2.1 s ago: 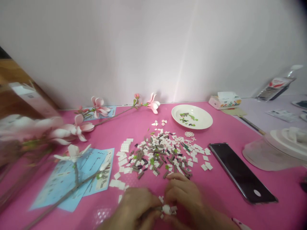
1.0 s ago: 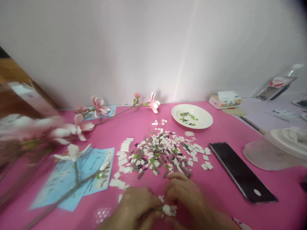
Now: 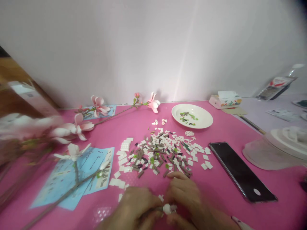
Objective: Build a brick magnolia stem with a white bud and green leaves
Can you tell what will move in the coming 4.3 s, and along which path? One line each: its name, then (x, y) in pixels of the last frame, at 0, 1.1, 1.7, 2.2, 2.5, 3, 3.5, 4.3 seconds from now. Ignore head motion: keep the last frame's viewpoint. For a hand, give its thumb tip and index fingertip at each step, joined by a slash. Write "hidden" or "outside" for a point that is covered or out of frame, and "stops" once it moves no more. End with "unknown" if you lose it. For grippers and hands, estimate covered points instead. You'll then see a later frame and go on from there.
right hand: (166, 211)/(168, 208) (168, 212)/(168, 207) (168, 211)/(168, 204) (169, 204)/(169, 207) (172, 205)/(169, 209) (171, 205)/(170, 211) (171, 210)/(171, 210) (172, 206)/(170, 213)

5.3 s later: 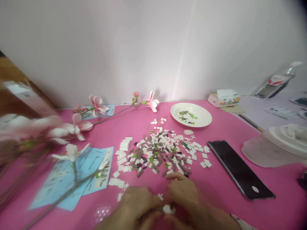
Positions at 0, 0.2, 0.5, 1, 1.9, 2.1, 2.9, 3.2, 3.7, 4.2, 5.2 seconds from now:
brown brick stem: (158, 209) (158, 209) (157, 208) (159, 211) (159, 211) (159, 210) (143, 189) (139, 190) (132, 181) (131, 180) (140, 185)
white round bud base: (166, 209) (166, 208) (166, 208) (166, 210) (165, 210) (165, 209) (147, 175) (145, 174) (140, 170) (138, 169) (146, 173)
left hand: (155, 215)/(164, 205) (155, 215)/(163, 206) (153, 213)/(162, 205) (157, 218)/(165, 208) (155, 216)/(164, 208) (155, 217)/(160, 208) (143, 177)/(146, 179) (143, 177)/(145, 178) (138, 168)/(137, 174) (136, 167)/(134, 176) (146, 172)/(148, 177)
right hand: (170, 205)/(168, 204) (168, 207)/(168, 209) (172, 207)/(168, 206) (170, 206)/(164, 210) (170, 209)/(166, 209) (172, 211)/(169, 214) (171, 172)/(176, 186) (174, 164)/(178, 177) (180, 145)/(180, 148) (166, 133)/(167, 129) (161, 165)/(162, 167)

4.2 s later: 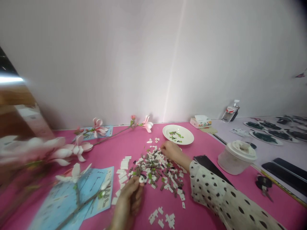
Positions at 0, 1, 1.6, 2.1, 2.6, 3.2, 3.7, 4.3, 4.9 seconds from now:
brown brick stem: (137, 190) (144, 194) (150, 199) (150, 201) (150, 202) (149, 205) (151, 209) (152, 219) (159, 224)
white round bud base: (142, 180) (149, 183) (158, 195) (159, 198) (159, 199) (159, 202) (160, 205) (162, 202) (163, 206)
white pointed bud tip: hidden (160, 176) (164, 193) (164, 196) (164, 197) (165, 201) (165, 204) (166, 199) (165, 198)
left hand: (141, 178)/(138, 188) (149, 181)/(150, 187) (159, 194)/(160, 202) (160, 197)/(162, 202) (162, 197)/(164, 205) (163, 202)/(165, 211) (164, 204)/(166, 216) (161, 197)/(164, 214) (164, 209)/(166, 217)
right hand: (160, 151)/(161, 147) (159, 176)/(160, 178) (163, 194)/(163, 194) (164, 197)/(163, 196) (164, 199)/(164, 198) (165, 204)/(162, 201) (166, 207)/(162, 203) (164, 204)/(164, 204) (165, 194)/(165, 205)

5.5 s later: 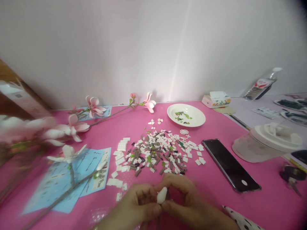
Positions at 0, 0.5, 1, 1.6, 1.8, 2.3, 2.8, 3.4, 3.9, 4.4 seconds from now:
brown brick stem: (158, 218) (153, 214) (150, 214) (156, 207) (158, 202) (161, 198) (160, 199) (159, 200) (136, 170) (135, 169)
white round bud base: (160, 199) (161, 194) (160, 193) (163, 187) (165, 181) (167, 177) (166, 178) (164, 179) (134, 151) (133, 152)
white pointed bud tip: (164, 192) (167, 190) (167, 191) (169, 182) (170, 177) (171, 172) (170, 173) (167, 172) (135, 146) (134, 147)
left hand: (164, 208)/(162, 209) (160, 194)/(161, 203) (160, 196)/(160, 201) (152, 193)/(152, 189) (158, 201)/(157, 197) (162, 215)/(165, 212) unknown
right hand: (160, 204)/(158, 199) (161, 199)/(158, 191) (161, 195)/(161, 192) (165, 185)/(161, 180) (166, 181)/(162, 176) (169, 175)/(164, 171) (171, 172)/(163, 172) (173, 170)/(163, 167) (173, 160)/(169, 156) (175, 158)/(169, 152)

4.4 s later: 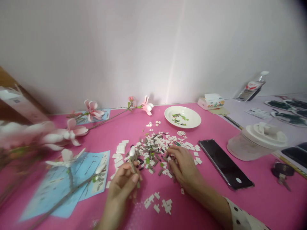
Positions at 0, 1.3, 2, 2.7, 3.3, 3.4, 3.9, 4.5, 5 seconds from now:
brown brick stem: (134, 171) (136, 174) (141, 179) (147, 183) (154, 193) (154, 194) (156, 198) (153, 194) (154, 194)
white round bud base: (132, 153) (133, 158) (139, 160) (146, 164) (159, 178) (160, 179) (158, 180) (149, 182) (151, 184)
white pointed bud tip: (133, 149) (134, 154) (139, 156) (147, 158) (162, 171) (163, 173) (160, 173) (146, 175) (149, 180)
left hand: (139, 172)/(137, 170) (141, 175)/(137, 173) (146, 179)/(143, 175) (152, 185)/(148, 186) (159, 196)/(159, 191) (160, 198)/(161, 193) (159, 199)/(160, 199) (157, 198)/(150, 203) (157, 200)/(153, 199)
right hand: (172, 159)/(167, 153) (173, 155)/(167, 152) (173, 156)/(168, 154) (170, 157)/(168, 161) (161, 190)/(161, 194) (162, 190)/(162, 195) stops

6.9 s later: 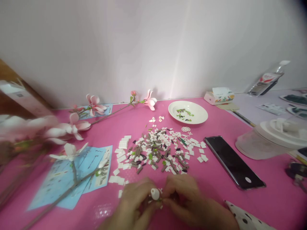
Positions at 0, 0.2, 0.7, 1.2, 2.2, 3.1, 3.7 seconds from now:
brown brick stem: (151, 201) (152, 200) (155, 199) (157, 199) (160, 204) stops
white round bud base: (155, 195) (156, 194) (156, 192) (157, 190) (158, 193) (158, 197) (159, 198)
white pointed bud tip: (153, 191) (153, 189) (154, 187) (154, 183) (155, 186) (154, 192) (155, 191)
small green leaf piece: (161, 198) (160, 198) (161, 197) (164, 199) (165, 203) (164, 203) (165, 206)
left hand: (160, 199)/(159, 203) (159, 197)/(158, 203) (161, 197)/(156, 203) (162, 201)/(159, 204) (168, 209)/(165, 214) (158, 213)/(162, 216) (163, 213)/(166, 208)
right hand: (165, 197)/(166, 201) (165, 198)/(167, 201) (166, 195)/(168, 199) (169, 196)/(171, 203) (168, 198)/(170, 209) (167, 199)/(172, 213) (169, 203)/(169, 212)

